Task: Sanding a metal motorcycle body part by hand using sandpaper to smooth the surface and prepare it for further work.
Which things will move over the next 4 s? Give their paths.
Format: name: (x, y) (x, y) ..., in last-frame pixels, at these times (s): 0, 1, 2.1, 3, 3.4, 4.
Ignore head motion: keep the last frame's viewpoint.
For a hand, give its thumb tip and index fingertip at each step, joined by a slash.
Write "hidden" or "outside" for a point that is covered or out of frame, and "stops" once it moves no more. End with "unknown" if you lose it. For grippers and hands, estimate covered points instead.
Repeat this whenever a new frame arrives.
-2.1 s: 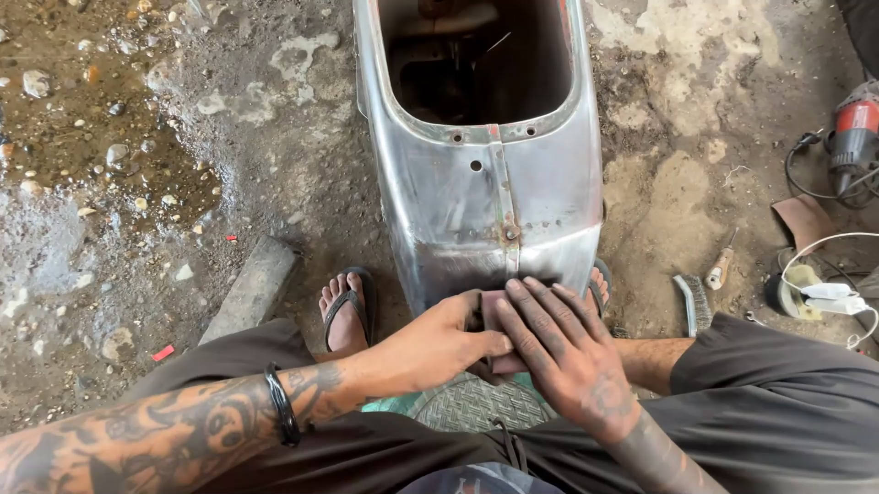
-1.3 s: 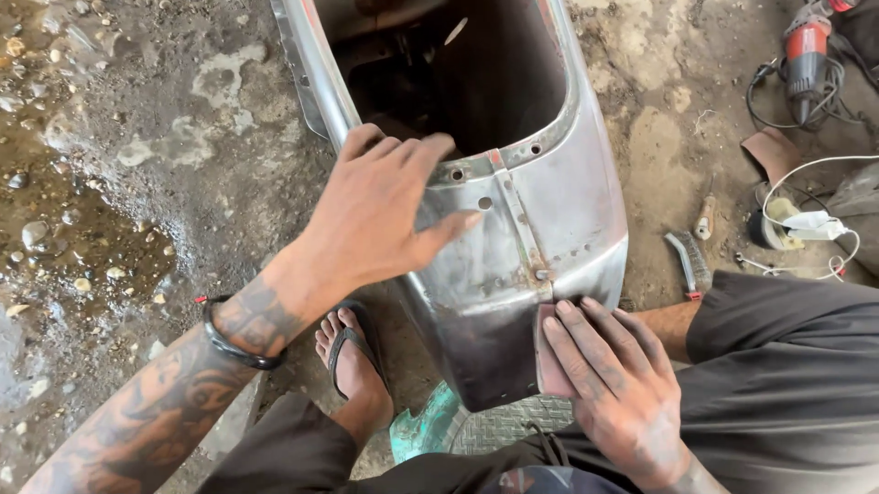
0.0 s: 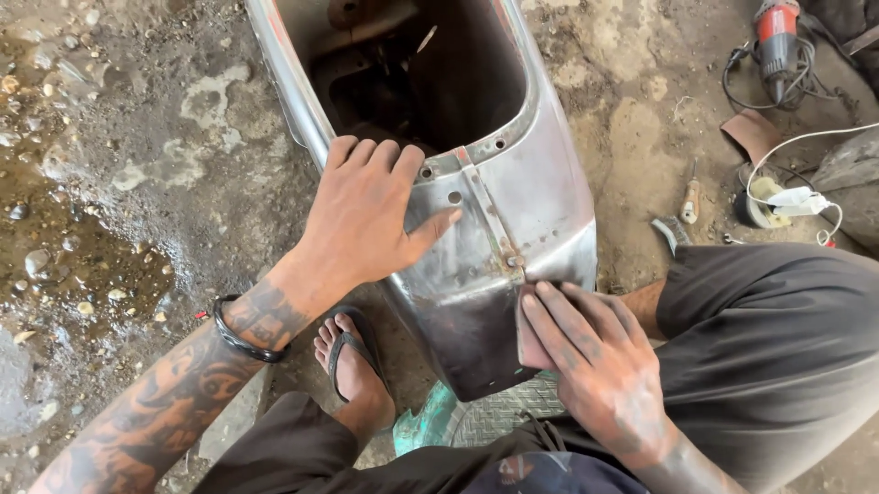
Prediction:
reddish-brown sandpaper block: (541, 329) (527, 320) (530, 324) (527, 315) (532, 330) (532, 329)
right hand: (556, 350)/(528, 298) (543, 331)/(514, 283) (542, 332)/(513, 290) (526, 323)/(515, 282) (523, 336)/(519, 296) (529, 339)/(517, 299)

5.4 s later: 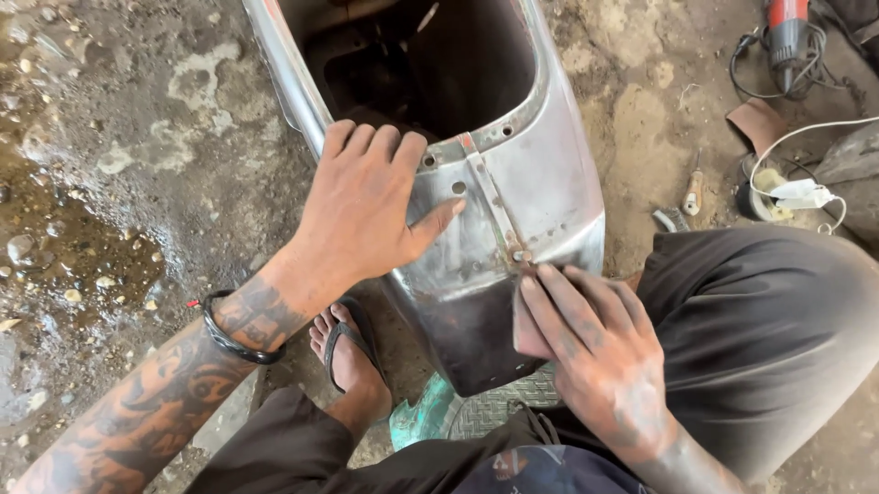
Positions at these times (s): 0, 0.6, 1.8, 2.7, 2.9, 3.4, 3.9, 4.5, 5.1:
right hand: (554, 334)/(526, 281) (550, 332)/(528, 288) (550, 335)/(531, 293) (553, 336)/(529, 290) (551, 325)/(528, 278) (551, 312)/(528, 267) (569, 328)/(532, 277) (563, 321)/(531, 270) (571, 329)/(530, 274)

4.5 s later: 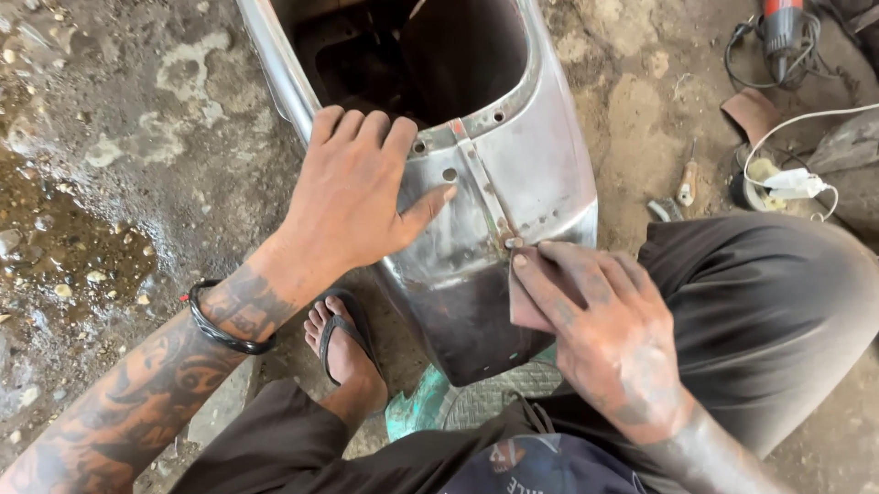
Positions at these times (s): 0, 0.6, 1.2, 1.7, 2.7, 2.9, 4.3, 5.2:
reddish-brown sandpaper block: (534, 290) (536, 294) (535, 299) (528, 293) (530, 308) (532, 303) (646, 321) (702, 299)
bare metal scooter body shell: (457, 176) (459, 175) (460, 176) (459, 176) (459, 179) (458, 177) (485, 165) (485, 165)
left hand: (453, 186)/(402, 128) (454, 185)/(403, 130) (453, 186)/(405, 129) (454, 186)/(403, 134) (453, 184)/(401, 133) (454, 187)/(403, 134) (508, 331)/(476, 256) (560, 304)/(550, 251)
right hand: (556, 307)/(523, 256) (564, 315)/(523, 261) (558, 319)/(520, 264) (545, 304)/(513, 257) (543, 317)/(516, 268) (546, 316)/(518, 266) (629, 334)/(632, 301) (687, 306)/(699, 269)

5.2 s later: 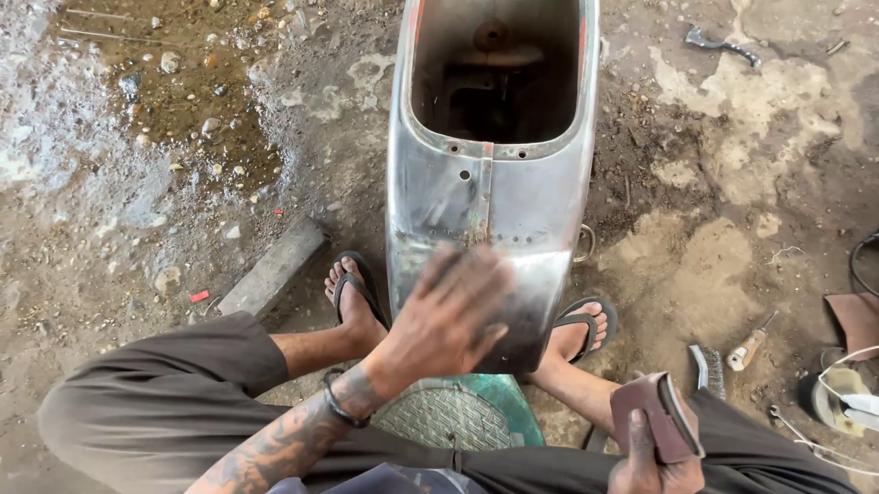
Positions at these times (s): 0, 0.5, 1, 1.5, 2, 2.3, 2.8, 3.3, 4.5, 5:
reddish-brown sandpaper block: (655, 419) (644, 406) (633, 400) (613, 377) (610, 367) (610, 371) (606, 365) (609, 368) (607, 357) (546, 341)
left hand: (505, 328)/(510, 272) (484, 374)/(507, 352) (473, 431)/(502, 419) (456, 343)/(433, 273) (460, 341)/(440, 279) (460, 339)/(439, 276) (461, 342)/(441, 279) (462, 347)/(439, 284) (464, 335)/(446, 274) (432, 314)/(436, 268)
right hand: (636, 416)/(667, 388) (628, 405)/(650, 383) (617, 397)/(643, 374) (595, 380)/(618, 355) (597, 368)/(617, 348) (597, 369)/(620, 349) (592, 366)/(612, 345) (594, 368)/(616, 348) (592, 359)/(610, 338) (523, 343)/(530, 339)

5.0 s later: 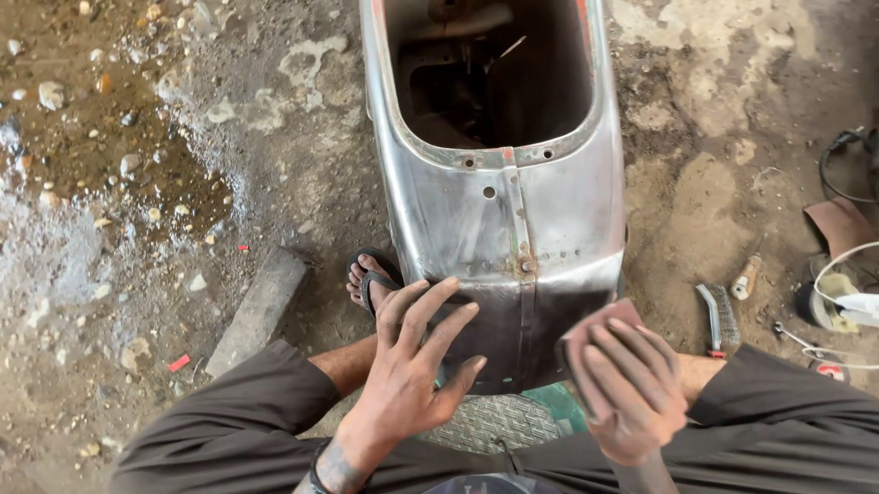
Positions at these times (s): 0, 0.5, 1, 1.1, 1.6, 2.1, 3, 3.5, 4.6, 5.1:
reddish-brown sandpaper block: (602, 351) (538, 336) (511, 332) (513, 332) (515, 313) (512, 312) (521, 311) (519, 307) (691, 315) (694, 316)
bare metal scooter body shell: (505, 193) (494, 185) (494, 185) (497, 185) (505, 189) (501, 190) (506, 190) (501, 187) (470, 160) (465, 156)
left hand: (480, 361)/(473, 310) (440, 345)/(404, 286) (442, 339)/(394, 265) (445, 337)/(398, 265) (446, 346)/(403, 271) (445, 348)/(403, 274) (452, 348)/(409, 275) (452, 344)/(407, 272) (540, 347)/(548, 290) (477, 282)/(413, 232)
right hand: (574, 356)/(586, 354) (536, 359)/(512, 314) (506, 364)/(510, 289) (506, 365)/(514, 288) (506, 335)/(512, 274) (506, 336)/(507, 271) (512, 330)/(514, 277) (511, 326)/(512, 272) (676, 318)/(704, 285) (682, 315)/(708, 293)

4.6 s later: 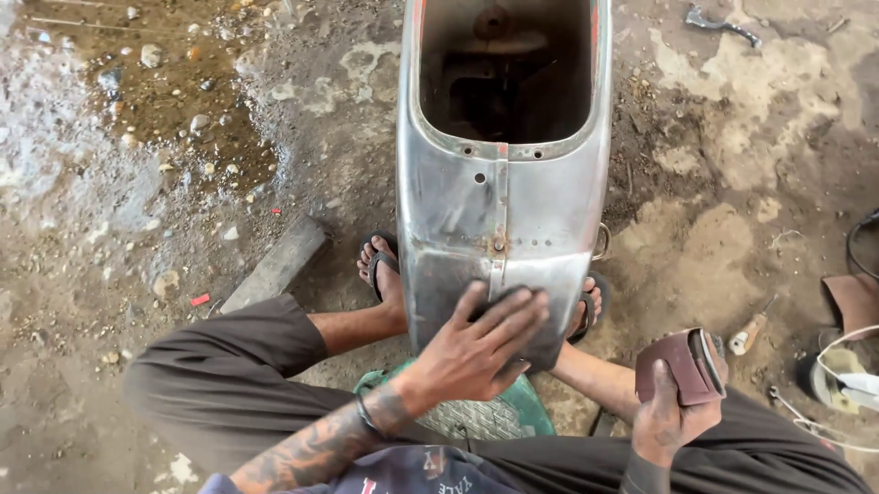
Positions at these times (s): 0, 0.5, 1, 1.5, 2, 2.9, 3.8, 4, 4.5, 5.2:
reddish-brown sandpaper block: (680, 368) (685, 372) (680, 360) (691, 355) (681, 345) (466, 339) (445, 325) (430, 300) (445, 333) (436, 333)
bare metal scooter body shell: (499, 180) (495, 175) (486, 168) (524, 165) (519, 153) (535, 173) (533, 176) (531, 179) stops
left hand: (527, 364)/(544, 310) (480, 286)/(432, 227) (506, 346)/(514, 294) (472, 406)/(515, 398) (450, 302)/(428, 233) (401, 319)/(445, 289) (399, 319)/(443, 305) (394, 318)/(444, 304) (389, 317)/(444, 300) (387, 320)/(444, 305)
right hand: (665, 368)/(698, 342) (674, 369)/(704, 353) (671, 359)/(694, 347) (684, 352)/(703, 348) (673, 339)/(695, 333) (468, 363)/(440, 331) (451, 339)/(418, 327) (427, 289)/(407, 296) (456, 335)/(428, 332) (447, 332)/(408, 328)

